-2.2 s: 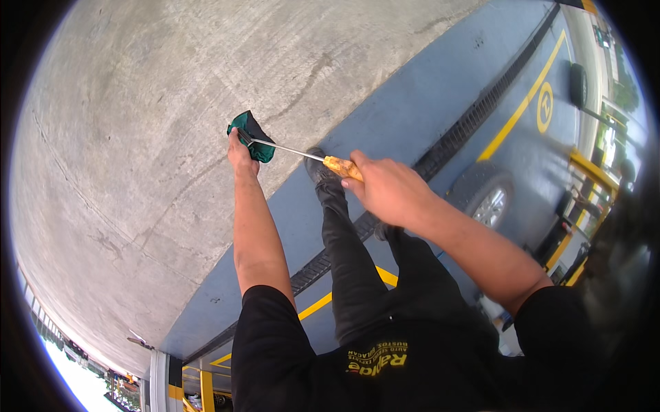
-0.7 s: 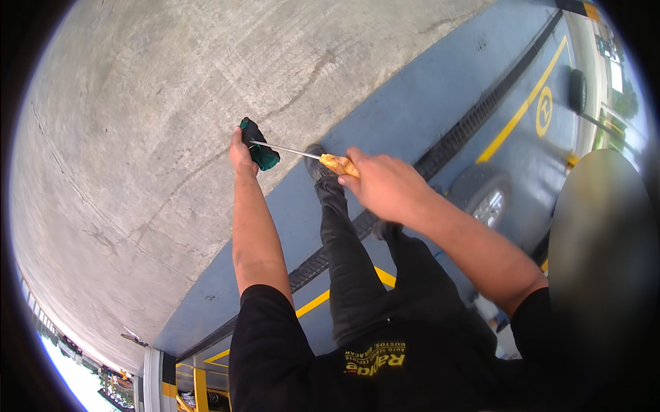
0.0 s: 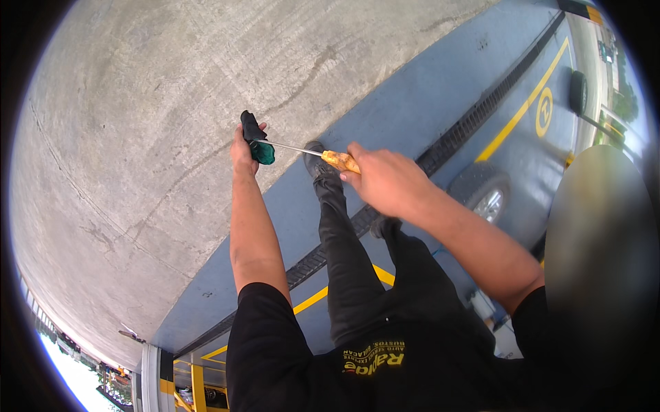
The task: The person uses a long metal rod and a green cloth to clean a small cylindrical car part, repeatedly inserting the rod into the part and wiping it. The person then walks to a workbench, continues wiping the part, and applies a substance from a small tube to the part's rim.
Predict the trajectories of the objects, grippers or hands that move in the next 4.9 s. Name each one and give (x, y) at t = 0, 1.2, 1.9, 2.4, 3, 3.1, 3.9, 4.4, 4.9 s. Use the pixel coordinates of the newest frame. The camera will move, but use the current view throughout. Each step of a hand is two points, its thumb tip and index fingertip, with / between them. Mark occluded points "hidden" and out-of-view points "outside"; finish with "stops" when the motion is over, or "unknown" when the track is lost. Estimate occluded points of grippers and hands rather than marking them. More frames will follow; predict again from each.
orange air blow gun with long metal nozzle: (336, 160) (346, 167) (339, 169) (343, 171) (345, 167) (346, 168) (341, 168) stops
green cloth: (258, 140) (262, 129) (258, 146) (268, 129) (269, 132) (270, 132) (269, 141) stops
small cylindrical pleated filter: (251, 136) (252, 138) (253, 143) (251, 142) (254, 141) (256, 140) (256, 147) stops
left hand: (237, 126)/(253, 121) (241, 122)/(249, 123) (239, 133)/(249, 133) (238, 131)/(248, 127) (235, 129)/(248, 128) (236, 129)/(250, 128) (238, 137)/(252, 137) stops
right hand: (348, 173)/(360, 165) (358, 184)/(370, 174) (350, 184)/(362, 175) (353, 185)/(364, 173) (354, 183)/(365, 173) (356, 182)/(366, 173) (354, 184)/(363, 175) stops

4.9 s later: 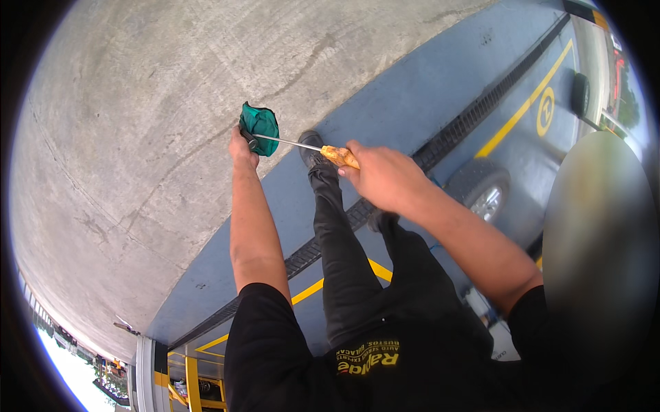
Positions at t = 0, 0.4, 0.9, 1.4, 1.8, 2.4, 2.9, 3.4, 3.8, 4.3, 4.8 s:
orange air blow gun with long metal nozzle: (335, 154) (341, 157) (355, 148) (345, 77) (342, 82) (363, 148) (364, 173) (358, 177) (352, 181) (345, 176) (341, 178)
green cloth: (261, 127) (260, 123) (262, 117) (298, 112) (318, 117) (293, 112) (265, 118) (264, 123) (263, 126) (261, 127) (255, 129)
small cylindrical pleated filter: (247, 137) (245, 137) (250, 133) (277, 131) (292, 144) (281, 126) (255, 127) (253, 131) (254, 136) (251, 138) (244, 138)
left hand: (235, 124)/(246, 123) (233, 125)/(242, 122) (245, 118)/(247, 119) (276, 113)/(287, 108) (289, 123)/(307, 108) (272, 112)/(275, 107) (239, 112)/(250, 109) (236, 117)/(246, 114) (237, 124)/(246, 121) (234, 126)/(245, 122) (228, 126)/(239, 124)
right hand: (345, 171)/(357, 160) (349, 171)/(360, 157) (363, 163)/(374, 151) (324, 106)/(337, 107) (326, 113)/(337, 116) (370, 161)/(377, 140) (371, 186)/(386, 168) (368, 188)/(381, 176) (362, 190)/(375, 179) (357, 190)/(367, 175) (349, 194)/(361, 181)

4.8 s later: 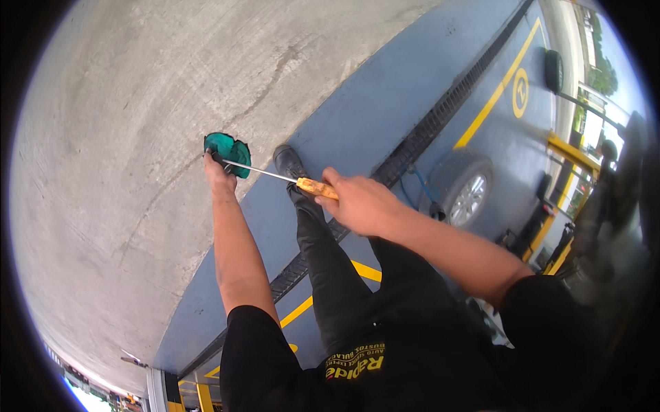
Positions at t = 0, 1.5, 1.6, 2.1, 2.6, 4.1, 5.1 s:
orange air blow gun with long metal nozzle: (311, 186) (312, 178) (312, 172) (323, 176) (325, 182) (315, 184) (316, 180)
small cylindrical pleated filter: (221, 161) (225, 160) (222, 158) (233, 155) (231, 150) (228, 160) (227, 163)
left hand: (204, 152)/(215, 148) (212, 141)/(223, 142) (210, 143)/(223, 145) (221, 136)/(234, 137) (216, 141)/(224, 137) (212, 148)/(222, 141) (212, 151)/(220, 146)
right hand: (320, 201)/(332, 187) (321, 191)/(327, 179) (318, 193)/(324, 180) (327, 194)/(332, 180) (332, 193)/(342, 183) (323, 193)/(335, 185) (323, 192)/(334, 182)

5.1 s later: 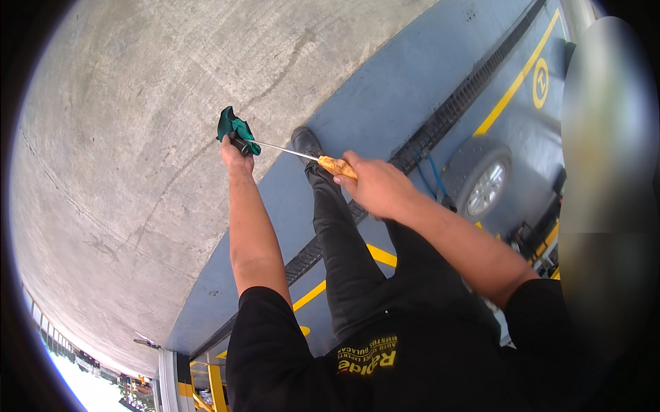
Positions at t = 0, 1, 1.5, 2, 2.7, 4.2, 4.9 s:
orange air blow gun with long metal nozzle: (332, 165) (347, 167) (339, 162) (346, 166) (344, 160) (339, 166) (337, 168)
green cloth: (236, 129) (254, 123) (257, 123) (256, 121) (253, 124) (254, 136) (251, 141)
small cylindrical pleated filter: (241, 145) (242, 141) (246, 140) (251, 133) (246, 137) (248, 143) (248, 145)
left hand: (226, 134)/(234, 129) (228, 129)/(236, 126) (230, 128)/(237, 125) (240, 119)/(240, 119) (234, 124)/(237, 123) (238, 134)/(237, 134) (237, 133)/(234, 135)
right hand: (339, 178)/(351, 168) (354, 179)/(362, 170) (346, 176)/(356, 166) (352, 178)/(363, 168) (350, 174)/(361, 165) (347, 179)/(358, 168) (347, 178)/(358, 167)

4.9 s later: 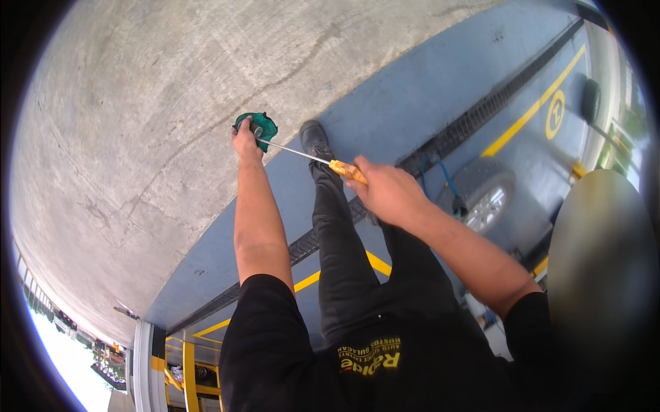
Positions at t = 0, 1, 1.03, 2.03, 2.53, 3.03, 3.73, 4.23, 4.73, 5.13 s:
orange air blow gun with long metal nozzle: (343, 169) (370, 159) (369, 159) (360, 166) (346, 173) (342, 169) (328, 176) (322, 175) (312, 175) (309, 177)
green cloth: (260, 127) (265, 113) (265, 114) (259, 128) (258, 133) (257, 143) (255, 143) (255, 148) stops
small cylindrical pleated filter: (256, 131) (259, 121) (258, 121) (256, 125) (260, 128) (254, 133) (254, 132) (251, 139) (247, 142) (246, 143)
left hand: (247, 117)/(244, 119) (248, 104)/(255, 105) (248, 104)/(254, 105) (249, 113)/(244, 113) (253, 115)/(246, 117) (244, 122)/(244, 121) (245, 120)/(243, 121) (241, 129)/(241, 127) (236, 133)/(237, 131) (236, 134)/(236, 133)
right hand: (352, 181)/(365, 171) (379, 169)/(389, 156) (377, 171)/(388, 157) (364, 181)/(377, 169) (355, 183)/(369, 172) (347, 187)/(360, 176) (337, 186)/(351, 177) (329, 188)/(343, 178) (319, 191)/(332, 182) (316, 193)/(329, 183)

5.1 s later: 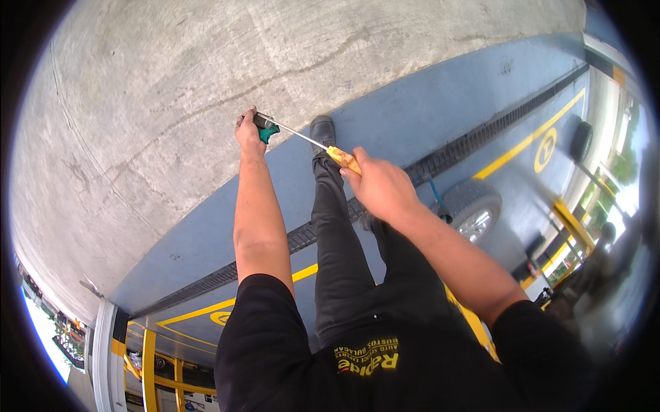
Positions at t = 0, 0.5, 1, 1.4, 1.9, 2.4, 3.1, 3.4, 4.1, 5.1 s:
orange air blow gun with long metal nozzle: (340, 158) (333, 164) (352, 165) (356, 167) (475, 198) (519, 310) (514, 352) (512, 345) (458, 351) (413, 360)
green cloth: (266, 130) (265, 134) (268, 129) (264, 133) (339, 157) (499, 316) (509, 355) (494, 346) (448, 255) (450, 270)
small cylindrical pleated filter: (262, 121) (261, 125) (263, 120) (260, 123) (348, 140) (513, 307) (513, 351) (506, 337) (462, 246) (458, 268)
left hand: (254, 109)/(254, 109) (250, 114)/(252, 113) (251, 109)/(252, 110) (251, 111)/(251, 112) (347, 118)/(339, 112) (523, 299)/(523, 289) (523, 353)/(526, 335) (520, 335)/(524, 316) (493, 225)/(488, 208) (480, 263)/(469, 263)
right hand: (347, 175)/(359, 168) (341, 176)/(355, 168) (358, 176)/(372, 170) (364, 182)/(375, 173) (462, 209)/(460, 192) (506, 324)/(520, 295) (505, 363)/(518, 342) (503, 353)/(511, 336) (455, 358)/(460, 349) (410, 365)/(414, 356)

